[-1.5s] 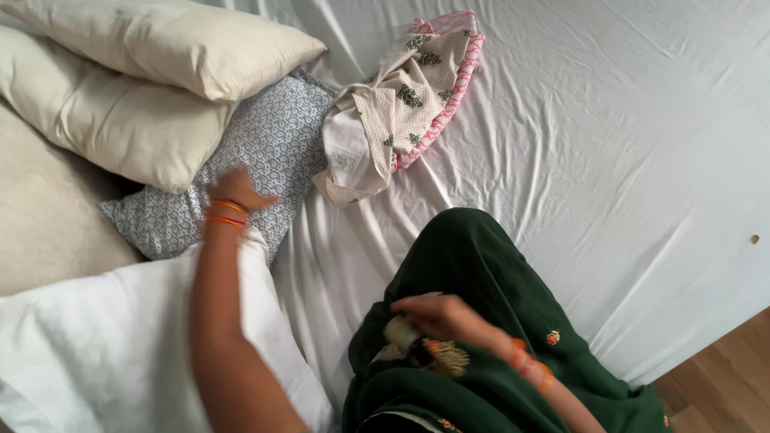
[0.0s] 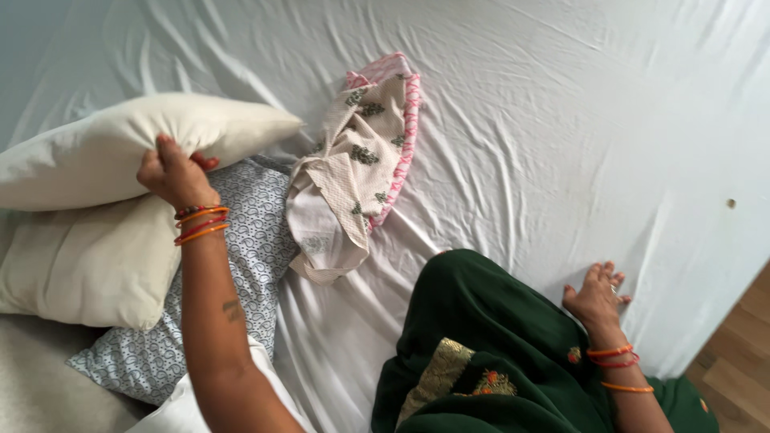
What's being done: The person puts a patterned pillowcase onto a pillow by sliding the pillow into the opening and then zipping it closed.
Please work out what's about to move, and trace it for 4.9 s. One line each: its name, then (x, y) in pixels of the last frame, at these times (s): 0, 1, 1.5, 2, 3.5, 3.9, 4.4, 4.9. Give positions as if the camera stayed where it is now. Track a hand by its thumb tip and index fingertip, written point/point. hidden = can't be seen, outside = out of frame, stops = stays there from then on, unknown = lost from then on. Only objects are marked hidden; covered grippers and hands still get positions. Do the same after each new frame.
cream pillow: (132, 147) (481, 277) outside outside outside stops
cream pillowcase with green motifs: (349, 174) (349, 174) (349, 174) (349, 198) (691, 328) outside (627, 331) (624, 288)
left hand: (162, 136)/(183, 157) (424, 237)/(424, 231) outside/(460, 410) (394, 235)/(385, 208) (545, 301)/(573, 293) outside (558, 328)/(551, 273) (429, 230)/(428, 212)
right hand: (565, 287)/(599, 262) (634, 306)/(601, 289) (676, 379)/(615, 314) (589, 380)/(598, 339) (728, 350)/(735, 332) outside outside/(591, 389) outside

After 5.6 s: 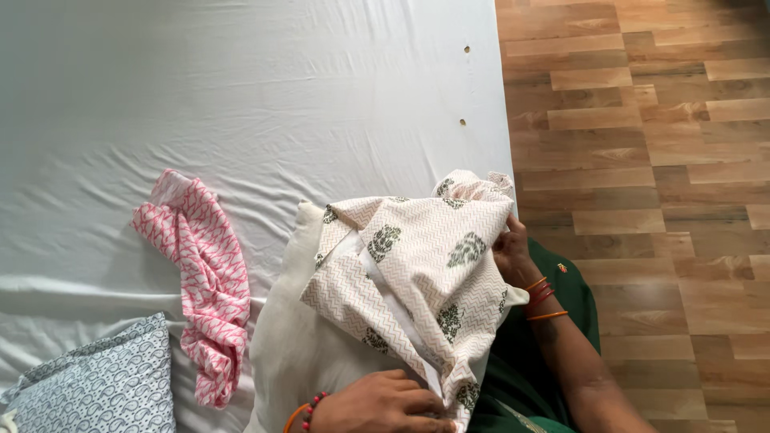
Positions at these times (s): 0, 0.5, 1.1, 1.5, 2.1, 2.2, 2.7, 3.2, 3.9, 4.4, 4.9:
cream pillowcase with green motifs: (421, 271) (424, 261) (435, 239) (455, 227) (460, 201) (456, 201) (469, 202) (375, 98) (394, 193) (372, 158) (452, 18)
left hand: (416, 432)/(447, 424) (318, 257)/(322, 253) (350, 261)/(357, 250) (373, 284)/(381, 275) (380, 286)/(387, 279) (389, 286)/(394, 276) (399, 300)/(416, 267) (217, 64)/(232, 22) (400, 273)/(428, 237) (284, 124)/(287, 133) (197, 38)/(221, 35)
right hand: (493, 204)/(475, 202) (481, 211)/(468, 205) (478, 211)/(461, 213) (529, 173)/(521, 171) (442, 253)/(434, 226) (454, 249)/(442, 244) (457, 261)/(448, 265) (531, 25)/(525, 12) (472, 182)/(448, 188) (479, 101)/(462, 104) (664, 39)/(642, 42)

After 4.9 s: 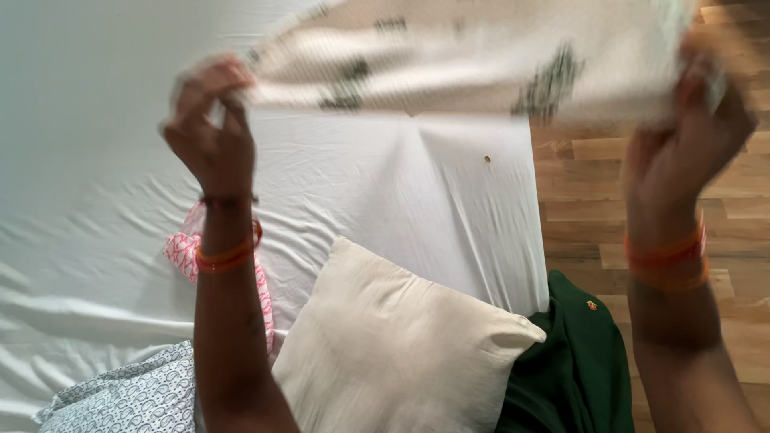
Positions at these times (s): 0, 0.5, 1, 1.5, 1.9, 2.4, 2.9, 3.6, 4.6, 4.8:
cream pillow: (397, 355) (397, 355) (443, 405) outside (439, 426) (414, 406) (413, 385) (389, 400) (365, 373) (365, 376)
cream pillowcase with green motifs: (469, 60) (444, 175) (451, 183) (451, 183) (458, 208) (444, 203) (449, 197) (421, 187) (421, 179) (422, 179)
left hand: (224, 79)/(246, 76) (329, 237)/(332, 232) (343, 272)/(331, 270) (481, 257)/(461, 233) (459, 265)/(435, 259) (459, 263)/(436, 251) (456, 253)/(441, 221) (423, 239)/(416, 221) (333, 214)/(335, 207) (335, 216)/(335, 213)
right hand: (690, 76)/(667, 79) (503, 292)/(500, 273) (465, 330)/(453, 329) (468, 269)/(475, 251) (486, 267)/(489, 248) (490, 259)/(492, 251) (481, 260)/(491, 243) (499, 202)/(495, 206) (501, 251)/(507, 242) (495, 255)/(490, 257)

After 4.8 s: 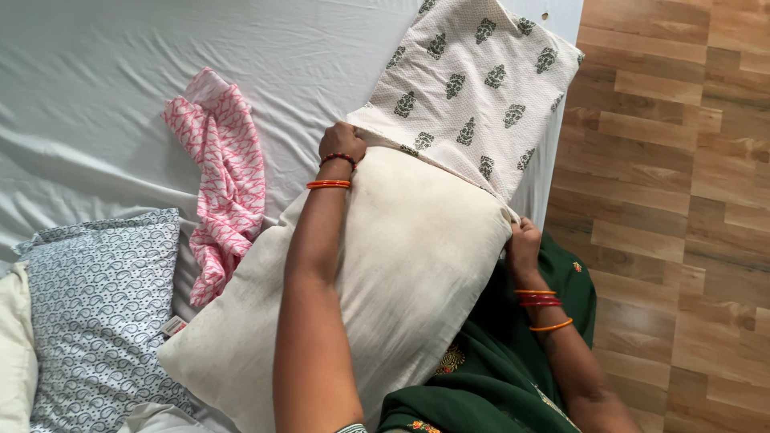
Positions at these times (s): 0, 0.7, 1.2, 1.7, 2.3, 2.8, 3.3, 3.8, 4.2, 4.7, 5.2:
cream pillow: (361, 283) (330, 260) (332, 263) (339, 281) (352, 274) (354, 286) (351, 293) (348, 286) (321, 269) (340, 300) (364, 276)
cream pillowcase with green motifs: (467, 96) (468, 101) (471, 98) (451, 105) (441, 75) (413, 83) (445, 113) (460, 130) (463, 134) (463, 133) (465, 111)
left hand: (354, 138)/(355, 135) (489, 234)/(483, 221) (512, 243)/(504, 241) (330, 158)/(301, 169) (374, 165)/(351, 157) (360, 157)/(351, 152) (342, 163)/(336, 158) (481, 287)/(497, 244) (464, 232)/(468, 202) (381, 179)/(362, 163) (310, 173)/(308, 161)
right hand: (508, 216)/(502, 218) (507, 204)/(506, 201) (521, 187)/(515, 193) (493, 246)/(489, 242) (394, 117)/(396, 113) (385, 151)/(389, 151) (501, 216)/(501, 227) (525, 215)/(531, 194) (485, 219)/(488, 200) (484, 258)/(491, 235) (520, 204)/(512, 209)

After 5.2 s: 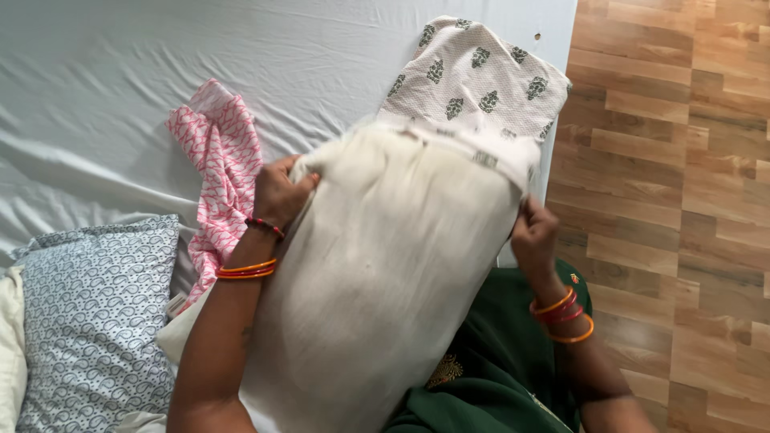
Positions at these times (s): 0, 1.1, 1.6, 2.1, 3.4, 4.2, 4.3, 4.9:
cream pillow: (367, 277) (391, 287) (388, 290) (387, 278) (351, 258) (390, 276) (399, 289) (406, 291)
cream pillowcase with green motifs: (475, 96) (486, 99) (493, 112) (475, 110) (483, 111) (479, 97) (482, 96) (497, 109)
left hand: (316, 174)/(314, 163) (440, 233)/(417, 185) (424, 212)/(401, 172) (361, 175)/(354, 174) (467, 234)/(476, 201) (415, 210)/(386, 181) (430, 228)/(409, 190) (443, 237)/(436, 203)
right hand: (521, 208)/(512, 212) (438, 124)/(434, 105) (439, 165)/(437, 159) (486, 188)/(520, 166) (469, 234)/(465, 252) (451, 164)/(460, 129) (421, 152)/(427, 108) (435, 169)/(429, 164)

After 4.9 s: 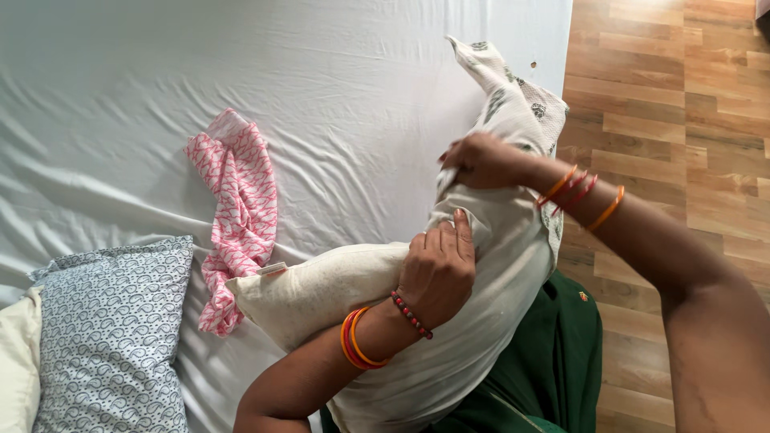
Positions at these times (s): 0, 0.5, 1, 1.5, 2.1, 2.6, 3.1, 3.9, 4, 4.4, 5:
cream pillow: (427, 301) (400, 274) (377, 282) (368, 268) (374, 274) (421, 244) (485, 241) (484, 242) (479, 241) (486, 255) (484, 244)
cream pillowcase with green motifs: (511, 120) (479, 126) (468, 132) (475, 133) (477, 141) (487, 116) (480, 132) (485, 135) (482, 137) (479, 146) (490, 141)
left hand: (464, 245)/(455, 212) (357, 188)/(345, 188) (446, 214)/(422, 187) (479, 260)/(483, 203) (448, 222)/(456, 203) (341, 179)/(330, 192) (405, 217)/(396, 235) (404, 165)/(399, 154) (398, 183)/(396, 181) (403, 222)/(398, 229) (404, 212)/(405, 196)
right hand: (450, 180)/(445, 175) (451, 212)/(463, 183) (517, 233)/(514, 237) (513, 209)/(511, 207) (491, 241)/(496, 232) (529, 188)/(496, 178) (544, 218)/(543, 223) (554, 206)/(552, 198) (550, 206)/(549, 200) (565, 236)/(567, 243) (561, 240)/(564, 234)

